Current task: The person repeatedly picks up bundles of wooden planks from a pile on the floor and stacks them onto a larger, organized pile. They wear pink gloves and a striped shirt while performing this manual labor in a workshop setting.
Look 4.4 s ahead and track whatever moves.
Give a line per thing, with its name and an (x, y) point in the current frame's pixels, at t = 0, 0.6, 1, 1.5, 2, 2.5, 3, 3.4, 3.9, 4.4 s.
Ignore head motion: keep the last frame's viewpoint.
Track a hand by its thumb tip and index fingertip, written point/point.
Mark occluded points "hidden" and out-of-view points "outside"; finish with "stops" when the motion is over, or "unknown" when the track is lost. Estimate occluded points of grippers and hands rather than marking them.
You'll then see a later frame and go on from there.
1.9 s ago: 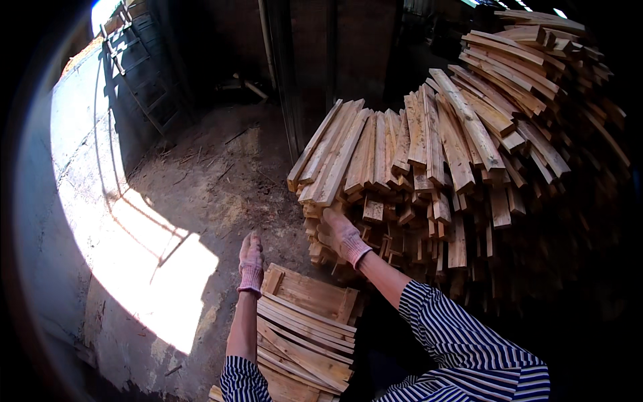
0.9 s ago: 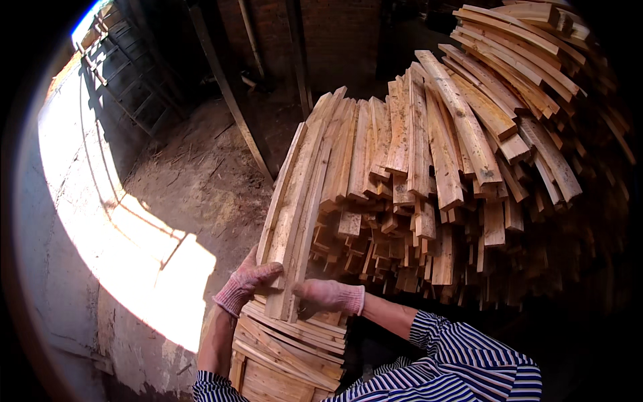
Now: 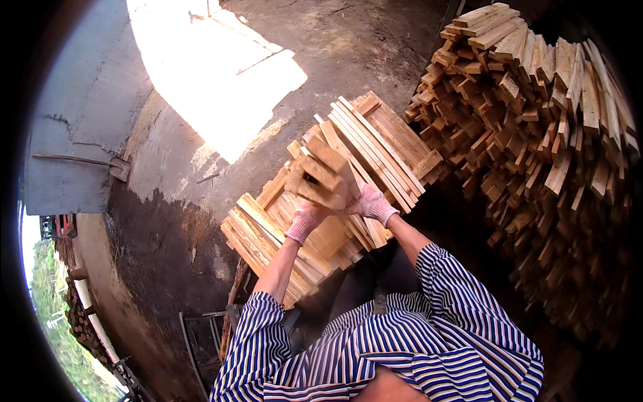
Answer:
bundle of pale wooden planks: (327, 179) (379, 141) (381, 143) stops
bunch of tan wooden slats: (269, 251) (269, 251) (263, 256) (280, 251) (297, 235) (304, 225) hidden hidden hidden hidden
knotty wooden plank: hidden hidden hidden hidden hidden (269, 238) (248, 254) (253, 257) (245, 264) (245, 264)
brown wooden plank: hidden hidden hidden hidden hidden hidden (286, 224) (289, 223) (259, 259) (259, 259)
left hand: (331, 206)/(331, 196) (381, 151)/(379, 154) (286, 244)/(274, 252) (251, 261)/(250, 265) (279, 250)/(270, 252) (277, 238)/(271, 239) (265, 257)/(249, 260) (272, 258)/(252, 259) (262, 264)/(247, 267) (262, 262)/(247, 265)
right hand: (342, 211)/(344, 180) (383, 159)/(394, 131) (391, 150)/(395, 125) (274, 244)/(286, 217) (295, 229)/(299, 207) (315, 209)/(327, 182) (289, 225)/(291, 203) (294, 220)/(295, 201) (298, 205)/(294, 187) (269, 244)/(262, 229)

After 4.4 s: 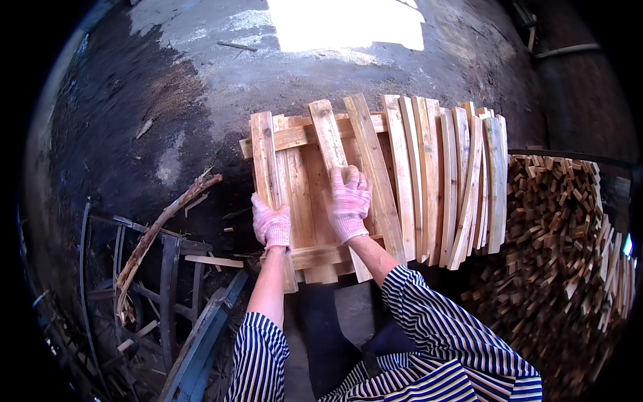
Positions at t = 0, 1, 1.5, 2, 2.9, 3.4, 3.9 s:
pale wooden plank: hidden (335, 185) (377, 182) (423, 164) hidden hidden hidden
pinkish wooden plank: hidden hidden hidden hidden (440, 170) (429, 174) (411, 176)
left hand: (285, 206)/(252, 196) (272, 192)/(256, 185) (269, 193)/(250, 189) (262, 193)/(245, 187) stops
right hand: (329, 191)/(340, 164) (328, 190)/(342, 166) (376, 198)/(387, 171) (415, 190)/(428, 163) (430, 179)/(448, 162) (420, 186)/(431, 168) (400, 187)/(412, 163)

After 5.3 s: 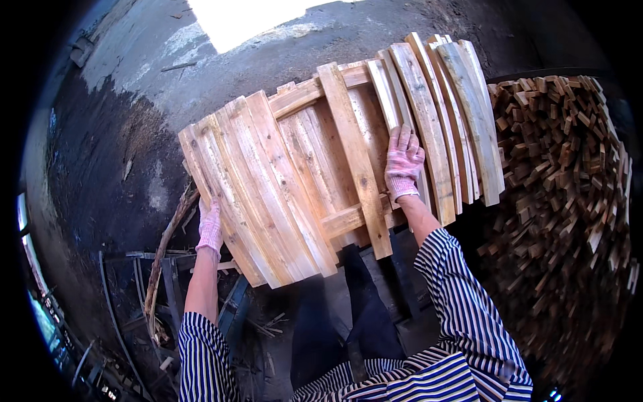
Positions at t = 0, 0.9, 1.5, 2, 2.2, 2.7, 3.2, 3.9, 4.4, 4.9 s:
whitish wooden slat: (394, 131) (311, 161) (309, 175) (309, 175) (309, 175) (309, 175) (309, 175) hidden hidden hidden
light wooden plank: hidden (401, 139) (375, 137) (428, 121) (403, 127) (329, 167) (329, 167) (329, 167) (329, 167) hidden
orange-tan wooden plank: hidden hidden hidden hidden (432, 128) (434, 124) (404, 130) (347, 156) (350, 162) (343, 163)
left hand: (217, 194)/(209, 190) (213, 197)/(204, 194) (215, 196)/(205, 193) (213, 198)/(205, 194) (213, 198)/(206, 197) (214, 197)/(205, 195) (214, 197)/(209, 195) (223, 192)/(218, 190) (221, 195)/(220, 193) (215, 194)/(192, 190)
right hand: (397, 150)/(401, 129) (313, 176)/(319, 152) (384, 164)/(387, 137) (423, 140)/(435, 113) (398, 154)/(411, 124) (402, 134)/(419, 112) (397, 156)/(409, 126) (348, 163)/(360, 158) (346, 173)/(361, 167) (365, 173)/(382, 162)

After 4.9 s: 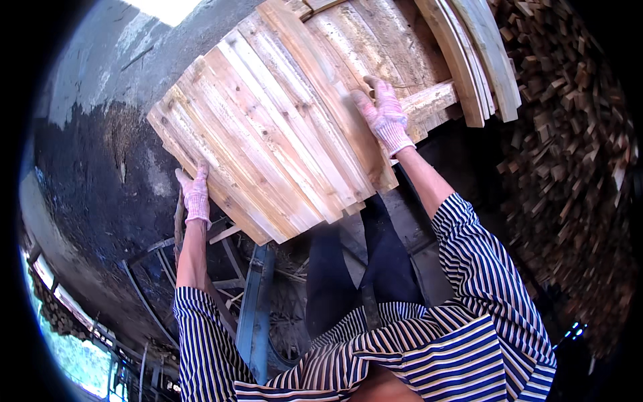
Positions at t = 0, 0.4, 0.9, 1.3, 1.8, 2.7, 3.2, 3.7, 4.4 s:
bundle of pale wooden planks: (487, 45) (487, 45) (487, 45) (487, 45) (487, 45) (487, 45) (487, 45) (487, 45) (484, 24)
thick tan wooden plank: (452, 50) (452, 50) (445, 28) (405, 46) (406, 52) (401, 35) (346, 75) (355, 76) (355, 76)
pinkish wooden slat: hidden hidden (561, 22) (561, 22) (475, 35) (442, 34) (442, 34) (456, 31) (363, 64)
left hand: (204, 161)/(181, 165) (332, 87)/(307, 49) (338, 81)/(323, 50) (334, 84)/(320, 54) (333, 78)/(319, 49) (336, 78)/(322, 49) (332, 77)/(312, 46) stops
right hand: (360, 97)/(379, 82) (415, 164)/(388, 160) (456, 46)/(458, 26) (414, 69)/(426, 46) (450, 58)/(460, 44) (415, 76)/(419, 49) (365, 91)/(365, 73) (455, 40)/(456, 15) (482, 43)/(488, 19)

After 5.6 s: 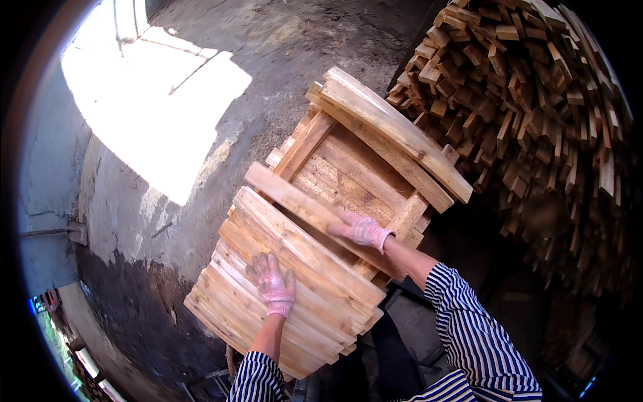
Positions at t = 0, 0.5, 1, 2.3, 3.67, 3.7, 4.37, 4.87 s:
bundle of pale wooden planks: (402, 131) (393, 129) (383, 135) (346, 187) (333, 201) stops
wide wooden plank: (323, 219) (319, 232) (319, 232) (319, 232) hidden hidden hidden hidden
left hand: (291, 272)/(270, 254) (290, 277)/(269, 257) (291, 276)/(270, 258) (290, 275)/(269, 256) (358, 230)/(347, 202) (353, 231)/(341, 204) (354, 228)/(341, 202) (345, 229)/(332, 201)
right hand: (330, 225)/(333, 205) (377, 141)/(378, 114) (369, 147)/(359, 126) (348, 202)/(343, 185) (381, 292)/(362, 300) (377, 292)/(357, 300) (366, 323)/(349, 330) (424, 313)/(425, 310)

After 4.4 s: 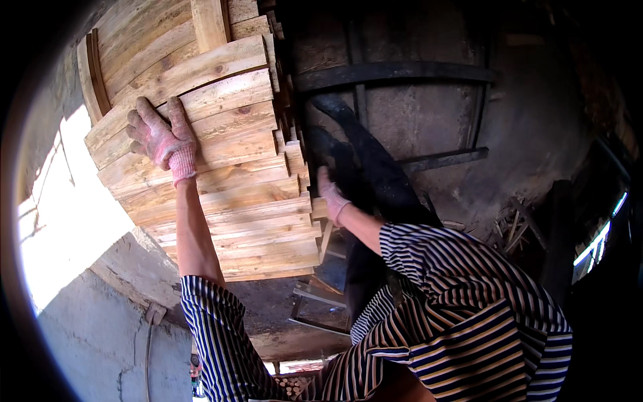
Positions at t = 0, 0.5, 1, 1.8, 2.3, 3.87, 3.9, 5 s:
left hand: (180, 94)/(144, 96) (184, 101)/(151, 98) (242, 172)/(231, 158) unknown
right hand: (331, 156)/(329, 172) (380, 101)/(392, 93) outside unknown

